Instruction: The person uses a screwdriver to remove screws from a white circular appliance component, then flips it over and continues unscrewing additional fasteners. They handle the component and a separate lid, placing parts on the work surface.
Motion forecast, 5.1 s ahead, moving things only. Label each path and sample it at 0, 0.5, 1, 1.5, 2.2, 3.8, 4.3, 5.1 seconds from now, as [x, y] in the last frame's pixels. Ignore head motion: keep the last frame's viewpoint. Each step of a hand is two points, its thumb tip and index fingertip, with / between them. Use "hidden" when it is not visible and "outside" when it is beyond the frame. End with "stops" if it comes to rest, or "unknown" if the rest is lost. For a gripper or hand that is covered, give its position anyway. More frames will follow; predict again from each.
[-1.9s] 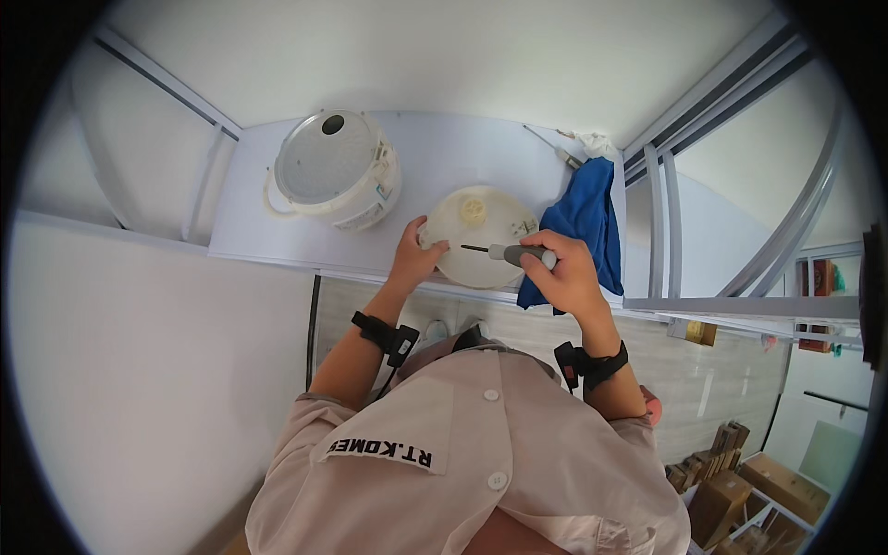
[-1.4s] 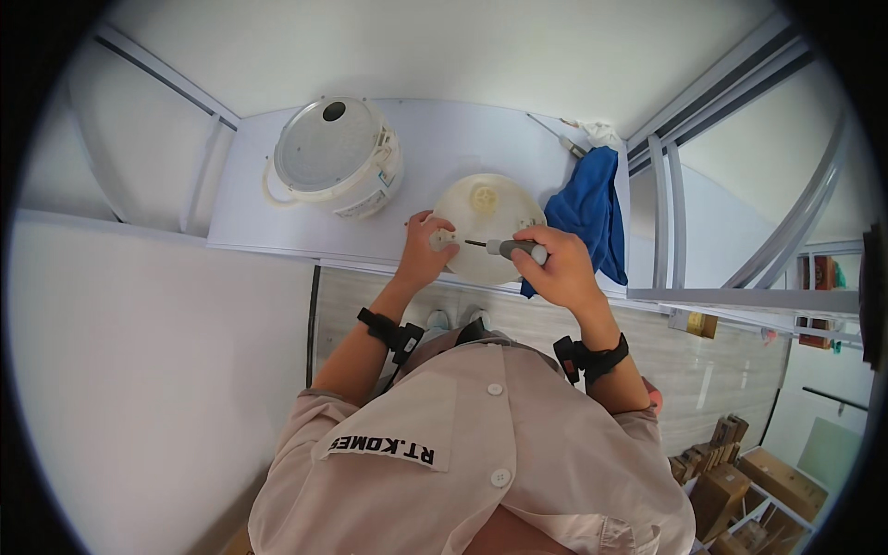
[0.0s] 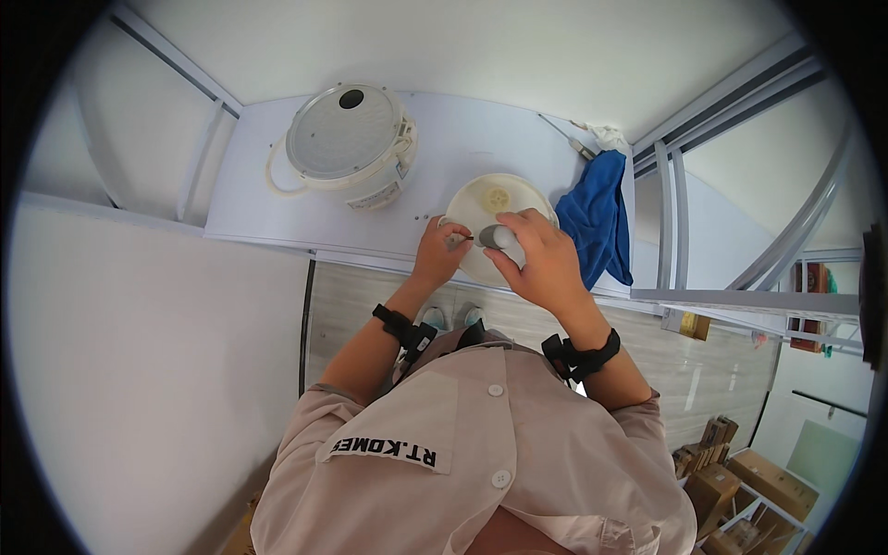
gray-handled screwdriver: [495, 237] [477, 231] [480, 222] [482, 216] [488, 212] [501, 193] stops
right hand: [493, 250]/[497, 216] [476, 243]/[466, 207] [481, 240]/[472, 200] [470, 235]/[469, 192] [486, 228]/[478, 181] [500, 199]/[505, 158] [496, 196]/[504, 150] [508, 200]/[509, 150]

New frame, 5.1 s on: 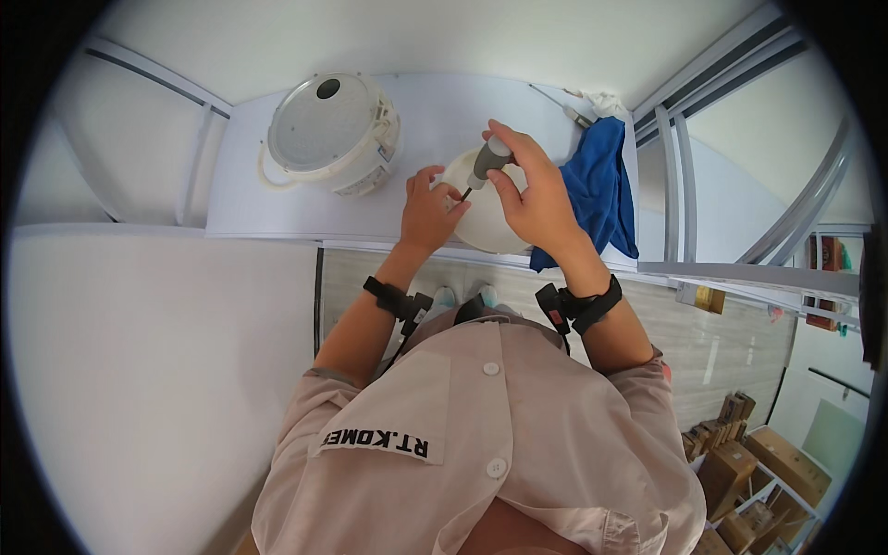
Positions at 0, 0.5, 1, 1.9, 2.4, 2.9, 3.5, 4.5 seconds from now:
gray-handled screwdriver: [486, 162] [495, 160] [518, 164] [536, 173] [540, 173] [551, 176] [499, 153] [288, 186]
left hand: [465, 207]/[455, 201] [436, 207]/[429, 202] [414, 212]/[414, 207] [423, 211]/[420, 205] [417, 209]/[412, 200] [418, 198]/[418, 194] [369, 211]/[370, 207] [295, 200]/[298, 196]
right hand: [493, 175]/[487, 122] [495, 173]/[507, 126] [526, 174]/[544, 132] [538, 186]/[556, 147] [546, 184]/[565, 147] [554, 188]/[572, 150] [503, 168]/[523, 127] [294, 200]/[281, 169]

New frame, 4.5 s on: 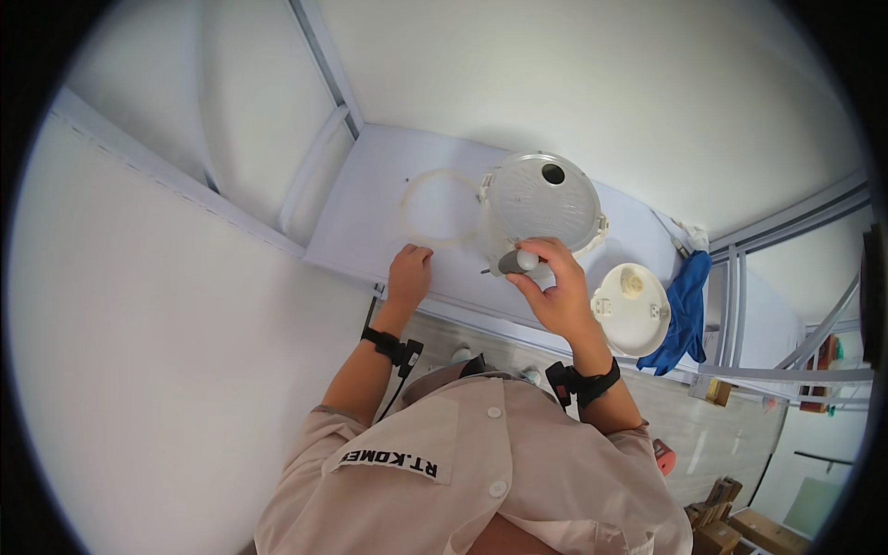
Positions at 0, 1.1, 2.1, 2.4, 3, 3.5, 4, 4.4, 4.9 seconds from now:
gray-handled screwdriver: [515, 262] [645, 306] [699, 328] [694, 326] [696, 327] [693, 328] [689, 326] [692, 323] [694, 319]
left hand: [426, 255]/[428, 252] [550, 315]/[557, 314] [633, 322]/[637, 307] [635, 316]/[636, 309] [634, 324]/[634, 320] stops
right hand: [510, 276]/[520, 245] [634, 315]/[667, 295] [693, 334]/[715, 321] [690, 333]/[711, 320] [694, 330]/[712, 322] [691, 331]/[710, 321] [690, 329]/[712, 317] [693, 325]/[712, 310] [692, 322]/[712, 307]

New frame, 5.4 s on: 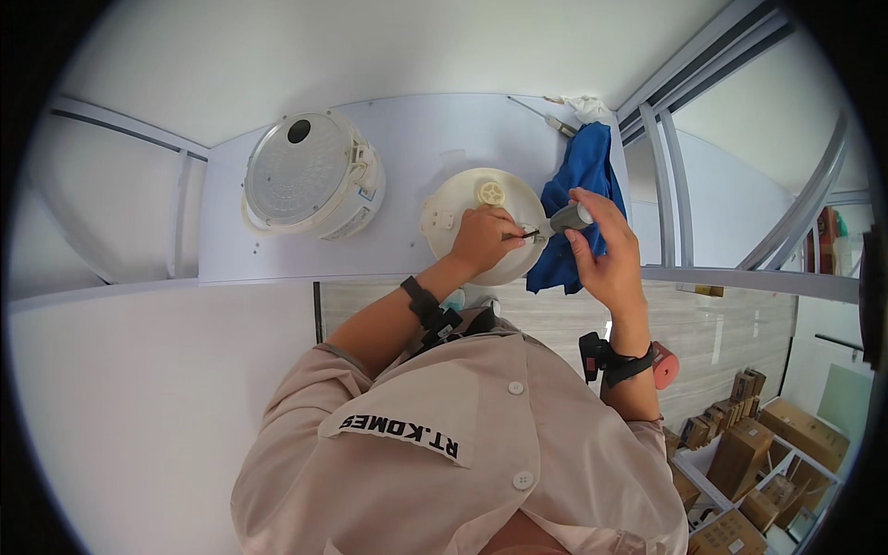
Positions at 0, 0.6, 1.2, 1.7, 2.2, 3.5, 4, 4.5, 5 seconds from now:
right hand: [568, 232]/[574, 193] [555, 230]/[568, 190] [554, 233]/[549, 192] [551, 227]/[560, 190] [559, 228]/[564, 188] [554, 234]/[558, 196] [555, 235]/[560, 203] [551, 232]/[560, 194] [559, 229]/[568, 191]

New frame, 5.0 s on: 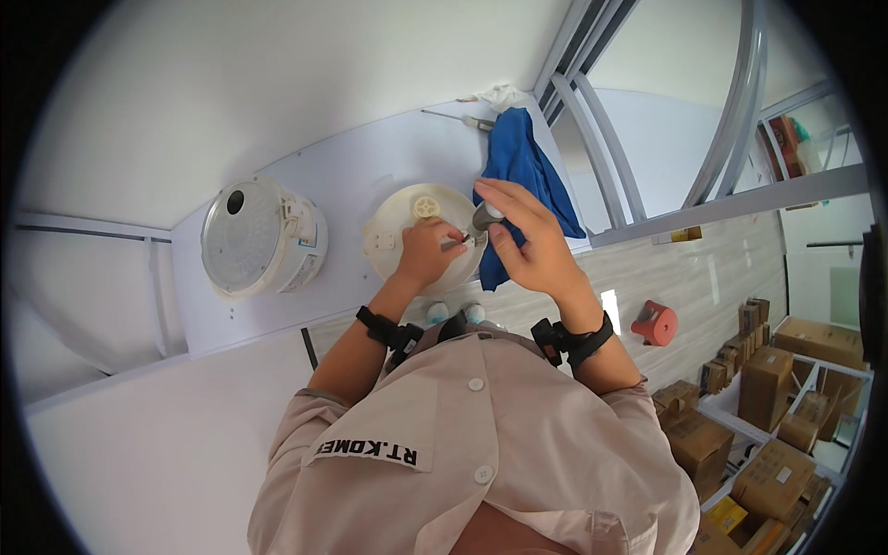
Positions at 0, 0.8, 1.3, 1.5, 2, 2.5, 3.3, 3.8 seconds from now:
gray-handled screwdriver: [484, 218] [486, 219] [485, 213] [487, 212] [501, 203] [419, 218] [392, 225] [397, 227]
left hand: [463, 249]/[459, 243] [463, 250]/[459, 243] [463, 249]/[459, 242] [463, 249]/[456, 242] [399, 243]/[399, 234] [370, 278]/[366, 272] [359, 269]/[360, 258] [362, 271]/[363, 256]
right hand: [482, 226]/[476, 188] [480, 230]/[482, 184] [490, 223]/[479, 173] [489, 225]/[481, 174] [501, 213]/[504, 165] [424, 231]/[416, 184] [399, 236]/[388, 193] [402, 237]/[391, 195]

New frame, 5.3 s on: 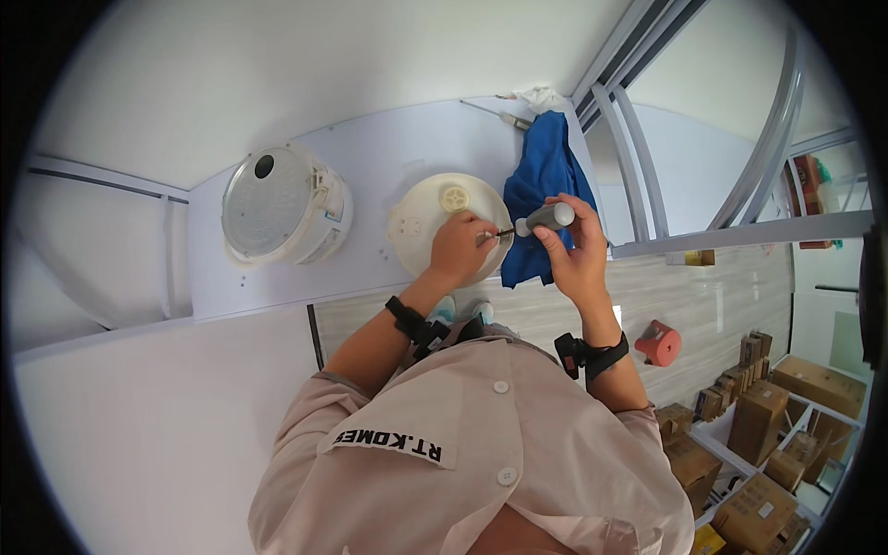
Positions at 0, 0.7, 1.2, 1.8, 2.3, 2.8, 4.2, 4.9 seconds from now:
gray-handled screwdriver: [541, 219] [540, 220] [538, 222] [522, 222] [525, 214] [520, 212] [510, 216] [514, 220]
right hand: [536, 228]/[556, 195] [530, 228]/[551, 199] [524, 233]/[547, 201] [519, 236]/[529, 192] [515, 220]/[533, 183] [522, 222]/[518, 184] [500, 235]/[504, 193] [519, 226]/[512, 189]

